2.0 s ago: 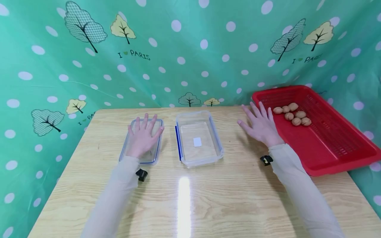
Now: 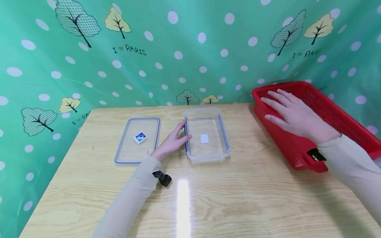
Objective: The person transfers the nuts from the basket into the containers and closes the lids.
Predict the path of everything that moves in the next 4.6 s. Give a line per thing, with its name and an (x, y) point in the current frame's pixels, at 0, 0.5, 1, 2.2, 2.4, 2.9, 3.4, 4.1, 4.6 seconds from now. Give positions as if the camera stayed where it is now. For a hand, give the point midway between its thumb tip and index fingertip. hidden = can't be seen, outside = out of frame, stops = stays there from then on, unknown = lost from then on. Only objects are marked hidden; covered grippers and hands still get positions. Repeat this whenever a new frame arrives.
walnut: hidden hidden hidden hidden (287, 120) (280, 106) (265, 100) (244, 115) (241, 118)
right hand: (266, 110) (278, 101) (284, 106) unknown

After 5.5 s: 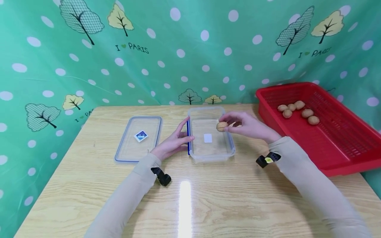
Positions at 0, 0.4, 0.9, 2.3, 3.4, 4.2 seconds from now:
walnut: (222, 126) (222, 127) (217, 128) (199, 113) (204, 132) (204, 132)
right hand: (221, 126) (221, 127) (216, 127) (195, 111) (197, 115) (207, 115)

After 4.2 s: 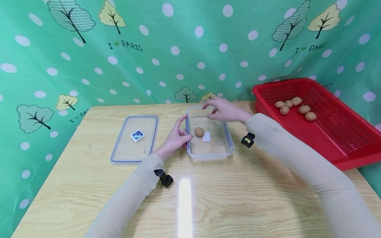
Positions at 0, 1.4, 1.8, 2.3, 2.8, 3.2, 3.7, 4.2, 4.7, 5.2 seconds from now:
walnut: (285, 110) (285, 110) (285, 110) (285, 110) (285, 110) (284, 110) (280, 115) (281, 102) (278, 96) (261, 101)
right hand: (203, 113) (252, 114) (270, 103) (278, 103) (283, 106) (282, 108) (278, 114) (280, 102) (278, 96) (259, 101)

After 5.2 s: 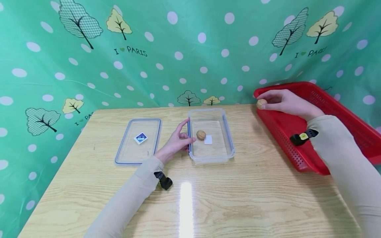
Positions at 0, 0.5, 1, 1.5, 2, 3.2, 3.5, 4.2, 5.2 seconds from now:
walnut: (262, 104) (234, 118) (213, 134) (202, 146) (198, 152) stops
right hand: (260, 104) (232, 118) (210, 134) (198, 148) (195, 152) (224, 142) (237, 132) (263, 108) (289, 107)

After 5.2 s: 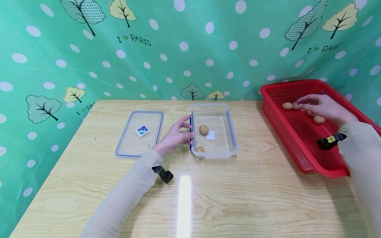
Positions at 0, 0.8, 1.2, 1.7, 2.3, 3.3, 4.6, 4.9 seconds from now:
walnut: (319, 119) (319, 119) (316, 119) (305, 123) (292, 109) (270, 103) (226, 135) (219, 140)
right hand: (298, 105) (322, 111) (317, 115) (308, 123) (295, 110) (273, 103) (226, 136) (218, 141)

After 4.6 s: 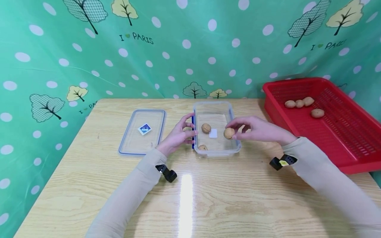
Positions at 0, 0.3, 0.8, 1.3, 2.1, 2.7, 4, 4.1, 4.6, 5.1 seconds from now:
walnut: (229, 133) (222, 139) (215, 144) (214, 148) stops
right hand: (229, 134) (221, 139) (214, 145) (213, 147) (219, 142) (248, 123) (297, 102) (304, 102) (321, 102) (317, 109)

